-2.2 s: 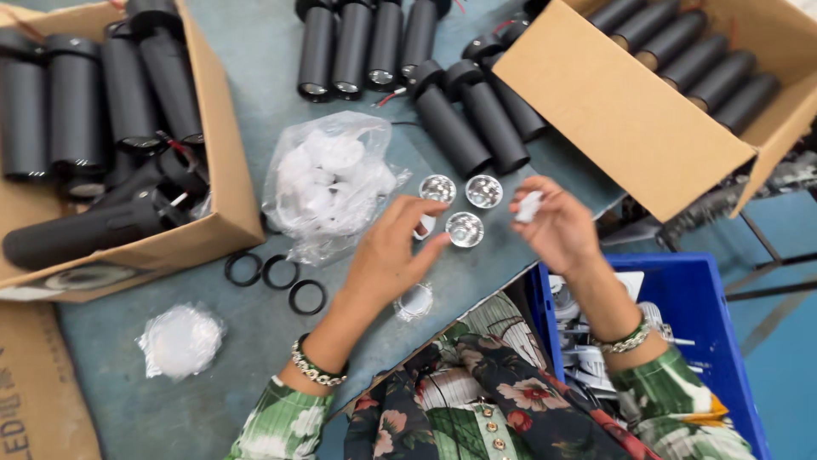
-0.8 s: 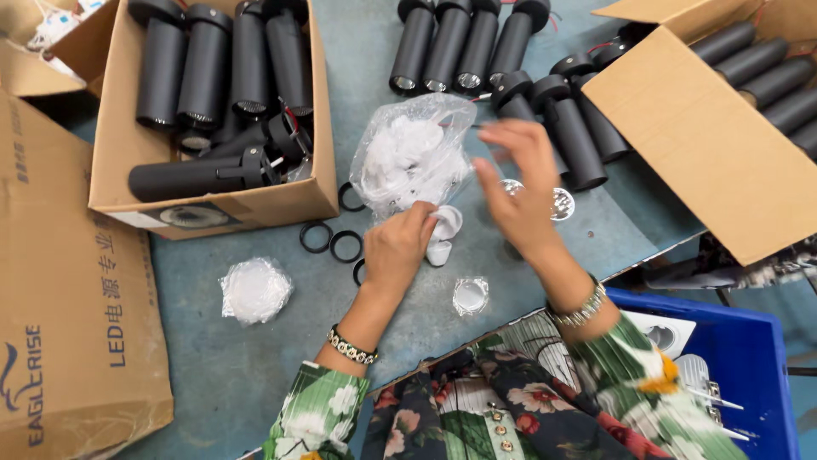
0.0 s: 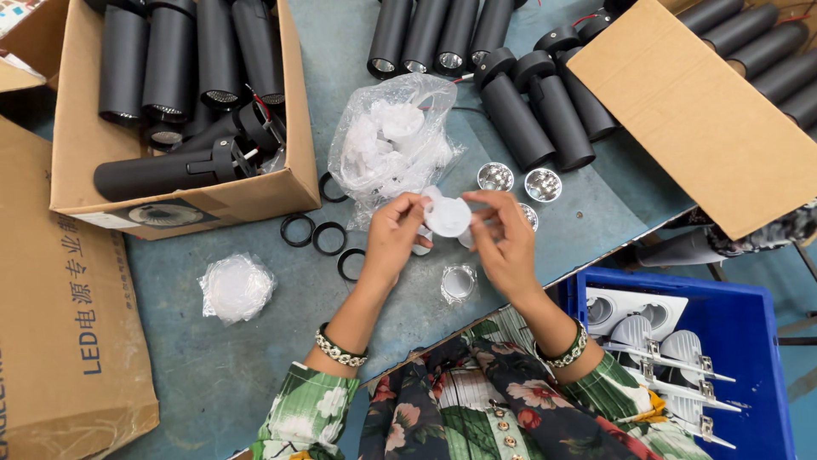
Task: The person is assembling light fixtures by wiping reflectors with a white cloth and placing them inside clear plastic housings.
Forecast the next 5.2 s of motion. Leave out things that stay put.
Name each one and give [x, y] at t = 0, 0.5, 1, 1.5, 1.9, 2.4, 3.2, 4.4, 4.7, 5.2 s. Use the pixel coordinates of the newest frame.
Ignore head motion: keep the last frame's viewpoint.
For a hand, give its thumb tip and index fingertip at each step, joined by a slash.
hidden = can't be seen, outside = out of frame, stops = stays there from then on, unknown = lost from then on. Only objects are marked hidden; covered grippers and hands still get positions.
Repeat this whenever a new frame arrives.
white tissue wrapper: [446, 215] [441, 206] [438, 203] [445, 196] [462, 187] [426, 191] [426, 193] [417, 208] [448, 211] [444, 215]
silver reflector cup: [495, 178] [495, 178] [495, 178] hidden hidden hidden [490, 177] [436, 213] [433, 204] [445, 212]
small silver reflector cup: [446, 215] [441, 206] [438, 207] [441, 204] [446, 209] [440, 219] [431, 237] stops
left hand: [424, 202]/[433, 207] [407, 195]/[418, 205] [412, 193]/[422, 204] [438, 214]/[413, 175] [446, 224]/[423, 184] [418, 204]/[415, 172] [406, 193]/[412, 179] [421, 194]/[433, 178] [424, 196]/[433, 176] [438, 210]/[443, 182]
right hand: [473, 219]/[471, 199] [483, 203]/[482, 200] [455, 203]/[464, 186] [462, 185]/[465, 176] [478, 166]/[479, 165] [445, 172]/[449, 166] [485, 200]/[483, 161] [432, 242]/[420, 190] [491, 164]/[484, 145] [465, 188]/[448, 191]

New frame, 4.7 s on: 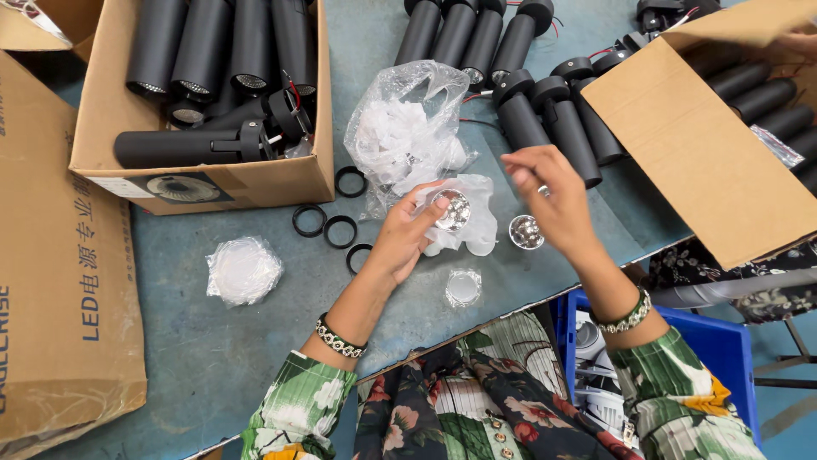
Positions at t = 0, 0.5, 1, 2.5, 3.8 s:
white tissue wrapper: [465, 220] [458, 223] [460, 223] [446, 194] [415, 201]
silver reflector cup: [451, 211] [460, 221] [460, 218] [447, 195] [412, 203]
left hand: [444, 202]/[453, 185] [457, 216]/[462, 191] [464, 220]/[457, 200] [451, 209]/[430, 180] [404, 184]/[413, 165]
right hand: [513, 178]/[507, 160] [480, 200]/[462, 201] [464, 213]/[459, 195] [458, 180]/[455, 176] [446, 230]/[429, 222]

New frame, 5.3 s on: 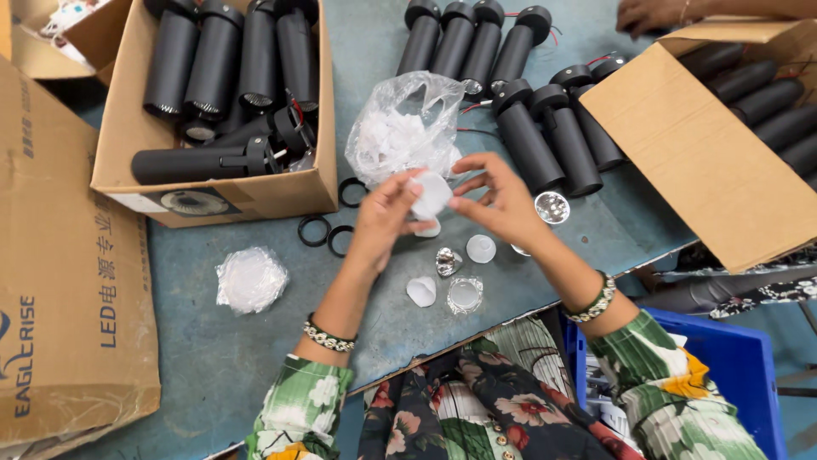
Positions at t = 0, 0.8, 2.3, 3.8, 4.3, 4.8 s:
white tissue wrapper: [421, 291] [421, 291] [449, 276] [458, 258] [460, 246] [456, 243]
silver reflector cup: [550, 207] [559, 202] [529, 198] stops
small silver reflector cup: hidden hidden [446, 278] [456, 260] [459, 248] [455, 242]
left hand: [420, 188]/[427, 170] [400, 118]/[397, 114] [453, 264]/[447, 253] [446, 251]/[450, 245] [444, 249]/[446, 245] [447, 248]/[442, 223]
right hand: [454, 204]/[460, 169] [556, 220]/[560, 203] [500, 293]/[507, 261] [471, 265]/[471, 250] [466, 257]/[467, 248] [470, 252]/[474, 248]

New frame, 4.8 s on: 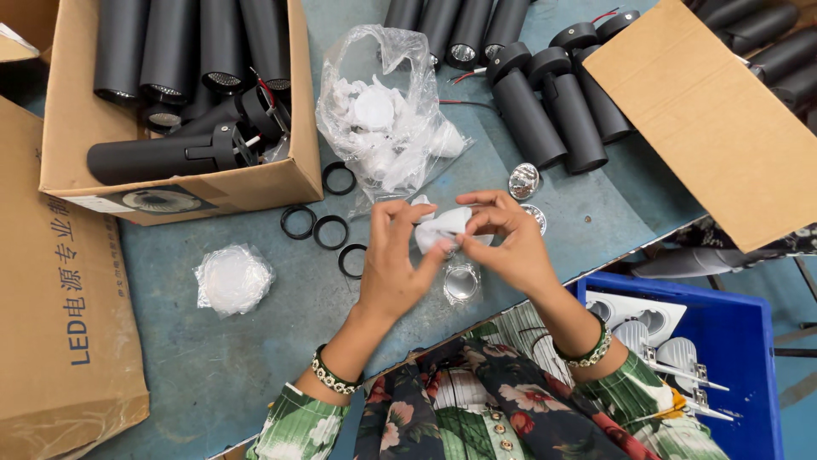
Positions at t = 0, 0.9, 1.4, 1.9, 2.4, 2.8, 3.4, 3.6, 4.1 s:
white tissue wrapper: [446, 231] [414, 223] [410, 233] [431, 246] [450, 244] [434, 241] [454, 254] [456, 254] [450, 252]
silver reflector cup: [532, 220] [532, 220] [532, 220] [532, 220] [529, 219] [493, 225] [466, 246] [466, 249] [455, 258]
small silver reflector cup: [446, 229] [500, 185] [456, 195] stops
left hand: [435, 239]/[428, 214] [387, 202]/[386, 193] [406, 214]/[405, 206] [412, 218]/[414, 219] [421, 217]/[418, 216] [418, 223]/[421, 215] [403, 228]/[439, 231] [425, 240]/[444, 234] [436, 251]/[437, 229]
right hand: [462, 240]/[465, 236] [496, 204]/[505, 198] [462, 220]/[464, 203] [459, 240]/[459, 217] [528, 240]/[535, 229] [503, 251]/[506, 240] [479, 268]/[476, 254] [481, 269]/[476, 256] [463, 272]/[456, 262]

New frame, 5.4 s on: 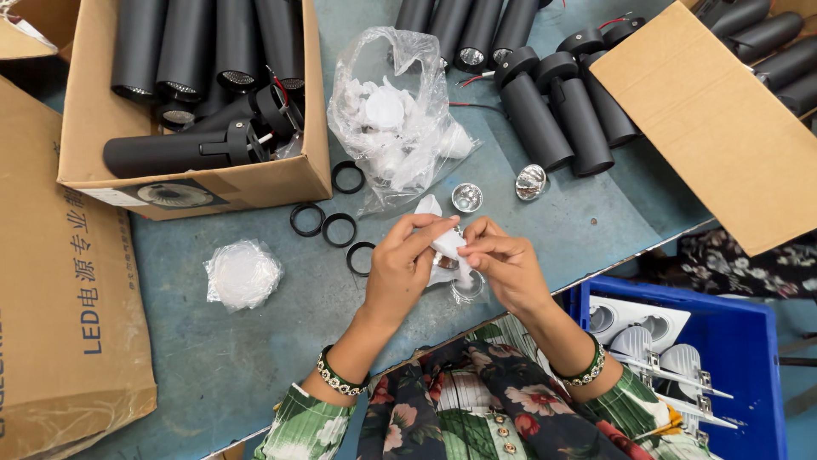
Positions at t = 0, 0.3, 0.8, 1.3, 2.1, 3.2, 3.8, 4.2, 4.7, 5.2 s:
white tissue wrapper: [448, 253] [461, 258] [465, 268] [467, 256] [455, 258] [440, 254] [465, 260] [475, 262] [451, 244] [381, 114]
silver reflector cup: [448, 257] [461, 258] [464, 266] [463, 256] [455, 257] [441, 251] [465, 260] [475, 262] [451, 244] [380, 114]
left hand: [430, 245]/[454, 219] [444, 249]/[462, 221] [457, 252]/[467, 236] [445, 242]/[458, 222] [441, 245]/[456, 225] [436, 233]/[436, 229] [465, 257]/[467, 244] [485, 289]/[478, 236] [461, 266]/[452, 219] [395, 138]/[384, 86]
right hand: [471, 261]/[462, 252] [465, 251]/[470, 236] [469, 256]/[469, 237] [489, 259]/[478, 257] [466, 253]/[465, 248] [459, 287]/[462, 279] [468, 259]/[476, 236] [479, 254]/[485, 240] [470, 242]/[457, 220] [522, 225]/[512, 200]

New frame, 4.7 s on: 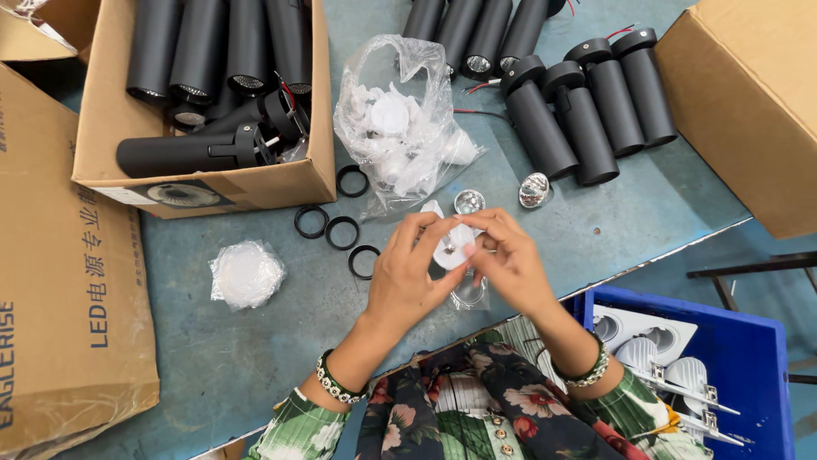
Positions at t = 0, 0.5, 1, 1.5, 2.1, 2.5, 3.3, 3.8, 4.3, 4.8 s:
white tissue wrapper: [453, 245] [386, 116] hidden hidden hidden hidden hidden hidden hidden hidden
tissue-wrapped reflector: [485, 238] [485, 238] [485, 238] [485, 238] [485, 238] [502, 238] [510, 252] [504, 253] [506, 261] [497, 261]
silver reflector cup: [453, 245] [386, 116] hidden hidden hidden hidden hidden hidden hidden hidden
clear plastic bag of wrapped reflectors: [400, 126] [400, 126] [399, 119] [428, 131] stops
left hand: [463, 268]/[454, 221] [399, 140]/[389, 88] [391, 134]/[383, 127] [407, 122]/[395, 94] [490, 265]/[499, 229] [504, 241]/[508, 223] [491, 239]/[509, 237] [507, 241]/[508, 235] [498, 243]/[492, 240] [495, 249]/[492, 237]
right hand: [473, 244]/[460, 221] [525, 227]/[516, 203] [551, 268]/[538, 254] outside [575, 267]/[568, 238] [514, 264]/[520, 246] [555, 248]/[549, 246] [539, 258]/[539, 240] [526, 253]/[527, 252] [520, 254]/[527, 240]

